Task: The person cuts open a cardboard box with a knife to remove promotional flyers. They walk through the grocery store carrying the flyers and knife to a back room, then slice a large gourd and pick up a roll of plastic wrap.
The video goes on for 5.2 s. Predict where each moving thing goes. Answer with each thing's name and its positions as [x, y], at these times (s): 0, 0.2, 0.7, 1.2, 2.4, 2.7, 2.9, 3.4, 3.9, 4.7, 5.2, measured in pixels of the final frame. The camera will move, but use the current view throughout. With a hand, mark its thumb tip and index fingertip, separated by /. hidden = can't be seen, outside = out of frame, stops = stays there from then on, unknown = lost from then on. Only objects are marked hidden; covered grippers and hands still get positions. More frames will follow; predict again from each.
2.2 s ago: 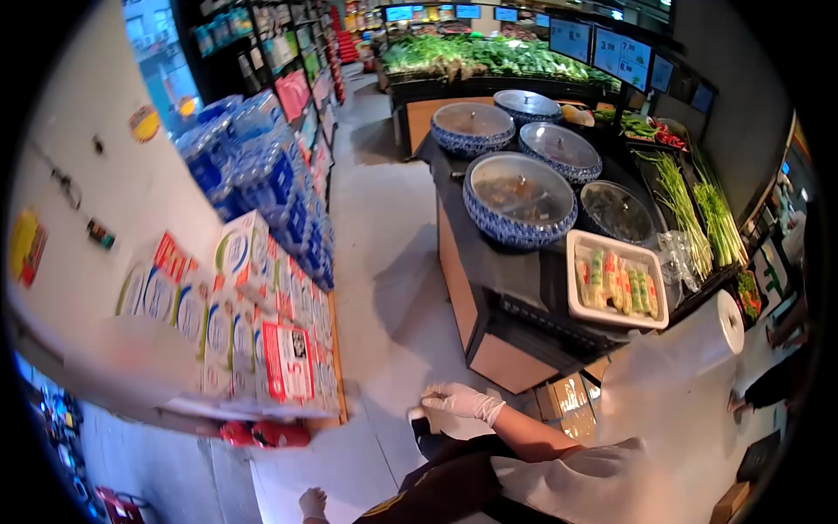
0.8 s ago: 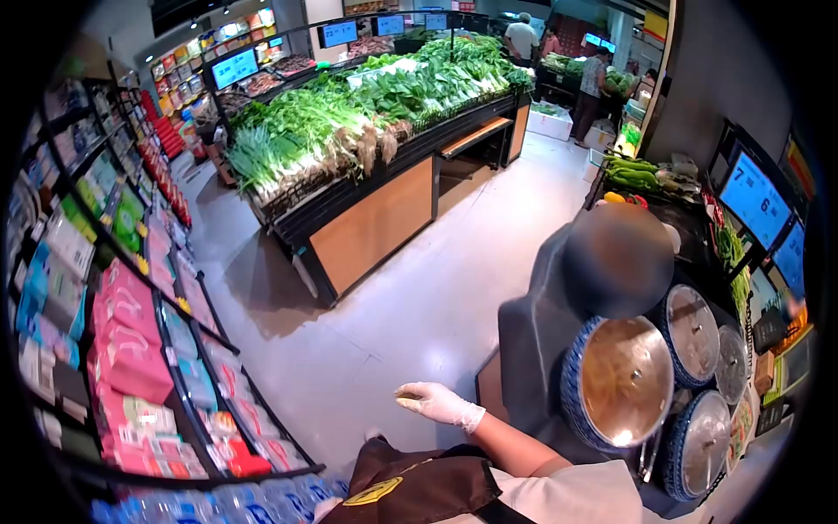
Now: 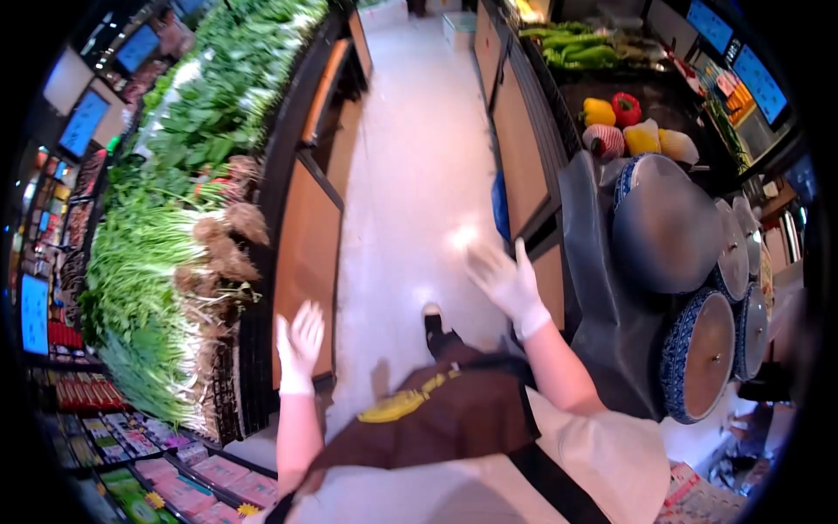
curved knife with wooden handle: hidden hidden hidden hidden hidden hidden hidden outside [359, 2] [322, 96] [314, 231]
left hand: [276, 323]/[304, 311] [288, 173]/[343, 153] [342, 49]/[371, 49] outside outside outside outside outside outside [406, 56]/[385, 60] [436, 187]/[403, 187]
right hand: [517, 243]/[479, 246] [489, 139]/[443, 139] [365, 69]/[367, 65] outside outside outside outside outside outside/[367, 0] [324, 91]/[331, 92] [322, 224]/[318, 220]

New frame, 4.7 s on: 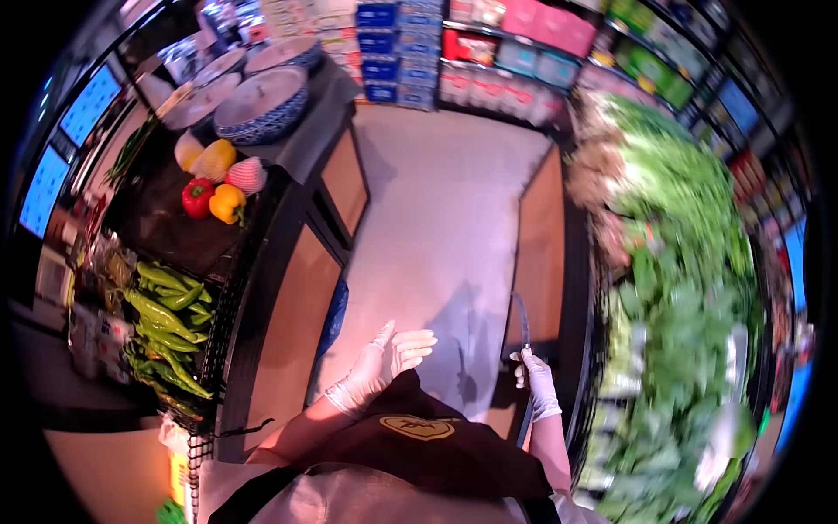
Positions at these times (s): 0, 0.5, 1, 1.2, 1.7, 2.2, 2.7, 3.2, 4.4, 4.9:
curved knife with wooden handle: [525, 343] [522, 223] [459, 117] [438, 88] [398, 39] [348, 32] [271, 38] [226, 52] [155, 113] [153, 141]
left hand: [389, 320]/[425, 333] [410, 113]/[435, 121] [391, 48]/[409, 51] [372, 46]/[387, 46] [361, 9]/[373, 9] [319, 16]/[329, 16] [253, 30]/[262, 29] [213, 46]/[219, 45] [159, 99]/[160, 100] [150, 116]/[151, 117]
right hand: [524, 350]/[513, 359] [514, 232]/[518, 234] [489, 119]/[493, 123] [459, 80]/[463, 84] [398, 36]/[402, 43] [349, 30]/[354, 33] [272, 34]/[277, 38] [227, 49]/[232, 50] [155, 111]/[159, 109] [153, 139]/[156, 135]

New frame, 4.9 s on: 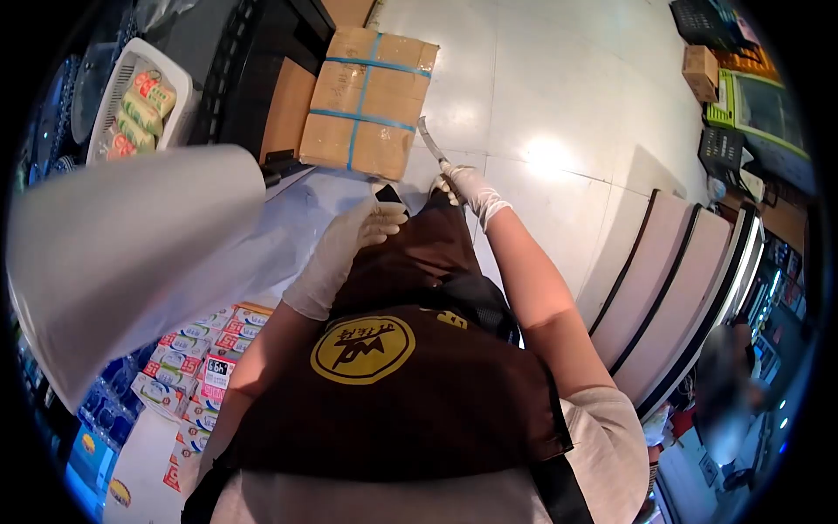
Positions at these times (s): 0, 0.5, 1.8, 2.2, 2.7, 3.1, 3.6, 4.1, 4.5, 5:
curved knife with wooden handle: [439, 156] [436, 131] [387, 121] [413, 91] [413, 89] [411, 68] [400, 38] [423, 76] [408, 76] [405, 82]
left hand: [369, 194]/[396, 208] [389, 135]/[388, 146] [358, 127]/[356, 128] [328, 94]/[330, 97] [371, 69]/[371, 71] [372, 60]/[372, 64] [326, 105]/[322, 108] [372, 94]/[360, 93] [371, 96]/[365, 95] [365, 87]/[370, 95]
right hand: [439, 163]/[439, 182] [440, 138]/[448, 154] [394, 127]/[402, 138] [416, 95]/[419, 109] [418, 93]/[419, 105] [416, 71]/[423, 81] [407, 43]/[413, 58] [429, 80]/[433, 92] [415, 80]/[418, 93] [411, 86]/[416, 97]

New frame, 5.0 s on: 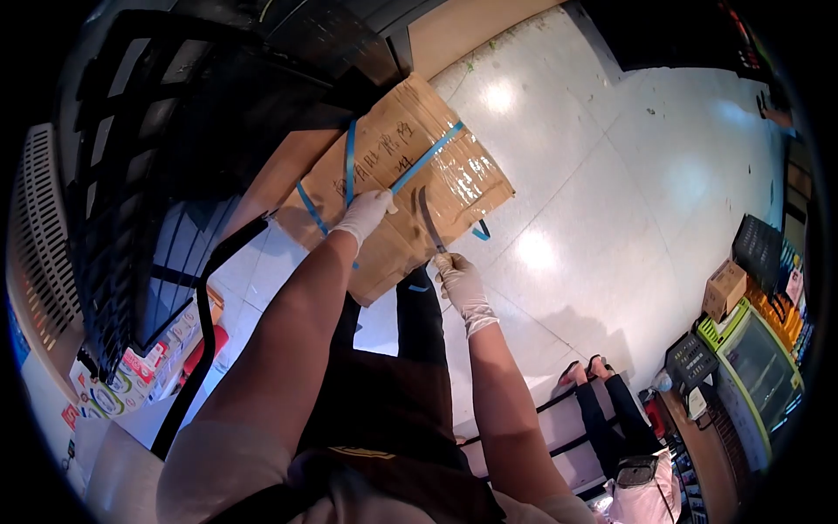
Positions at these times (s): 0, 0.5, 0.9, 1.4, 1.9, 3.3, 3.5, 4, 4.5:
curved knife with wooden handle: [435, 237] [433, 195] [431, 184] [487, 218] [465, 135] [461, 221] [440, 215] [360, 244] [344, 252]
cardboard box with blue straps: [395, 186] [395, 186] [395, 186] [395, 186] [393, 185] [376, 209] [370, 207] [384, 191] [381, 200]
left hand: [388, 195]/[388, 208] [382, 200]/[385, 213] [386, 204]/[390, 216] [345, 206]/[327, 198] [419, 278]/[419, 261] [350, 329]/[354, 327] [350, 298]/[350, 295] [338, 263]/[335, 261] [333, 270]/[333, 265]
right hand: [437, 255]/[434, 266] [436, 206]/[446, 212] [440, 194]/[449, 204] [490, 233]/[488, 241] [467, 158]/[481, 138] [477, 247]/[482, 241] [463, 233]/[463, 221] [378, 248]/[376, 237] [353, 249]/[350, 240]

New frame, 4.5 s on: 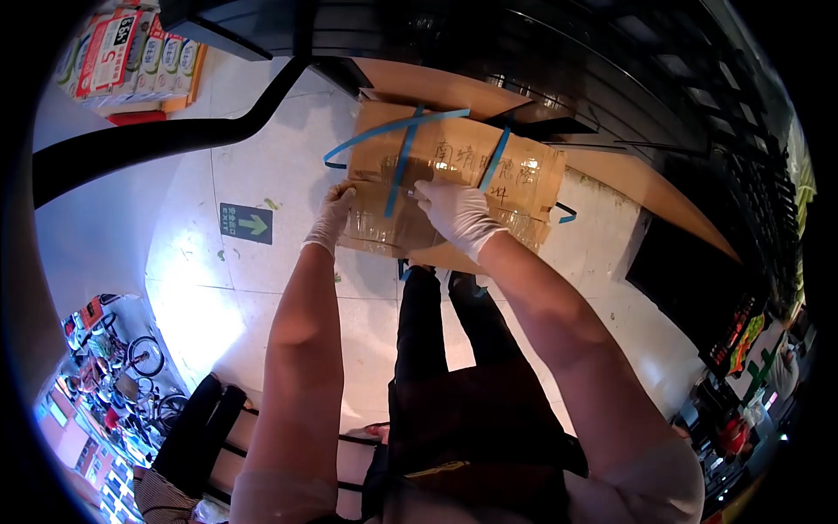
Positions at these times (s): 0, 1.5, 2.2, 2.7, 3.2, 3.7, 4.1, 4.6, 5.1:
curved knife with wooden handle: [411, 194] [549, 233] [561, 289] [554, 287] [571, 286] [562, 253] [560, 248] [560, 252] [546, 270]
cardboard box with blue straps: [449, 187] [459, 195] [472, 199] [484, 198] [481, 193] [479, 190] [473, 187] [473, 193] [463, 202]
left hand: [352, 188]/[355, 184] [479, 240]/[458, 237] [471, 259]/[451, 258] [465, 265]/[446, 262] [460, 269]/[436, 259] [452, 160]/[466, 169] [443, 150]/[459, 166] [472, 211]/[459, 186] [427, 287]/[420, 284]
right hand: [424, 201]/[425, 191] [569, 250]/[568, 242] [561, 301]/[555, 308] [556, 299]/[557, 299] [568, 300]/[566, 302] [562, 264]/[553, 266] [559, 254]/[553, 256] [560, 263]/[551, 263] [553, 293]/[551, 281]

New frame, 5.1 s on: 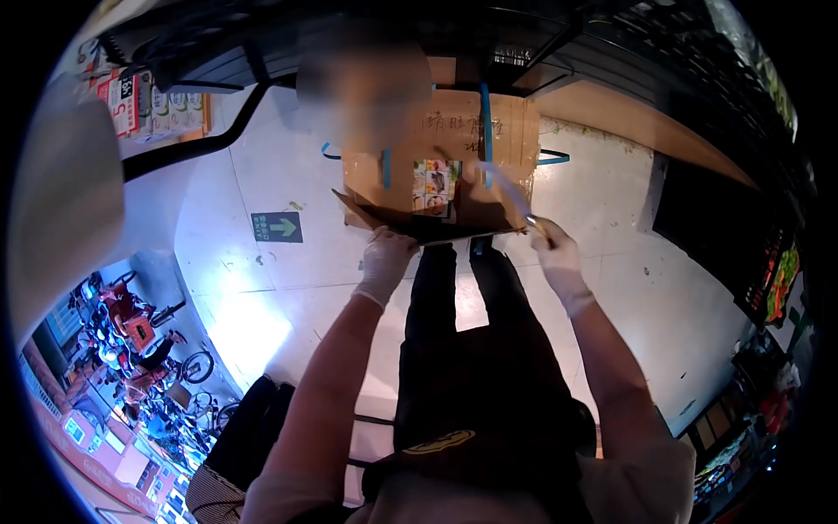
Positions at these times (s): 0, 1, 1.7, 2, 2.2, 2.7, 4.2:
curved knife with wooden handle: [521, 210] [306, 189] [392, 169] [359, 179] [373, 177] [466, 182] [471, 174]
cardboard box with blue straps: [439, 164] [381, 203] [375, 205] [394, 194] [411, 181] [408, 188] [391, 186]
left hand: [417, 245]/[413, 244] [410, 251]/[410, 247] [405, 279]/[408, 283] [382, 236]/[387, 238] [406, 235]/[407, 230] [401, 217]/[402, 209] [400, 202]/[401, 217]
right hand: [531, 231]/[530, 220] [314, 182]/[316, 177] [401, 195]/[410, 193] [361, 207]/[362, 204] [373, 201]/[375, 193] [466, 215]/[469, 210] [469, 206]/[471, 201]

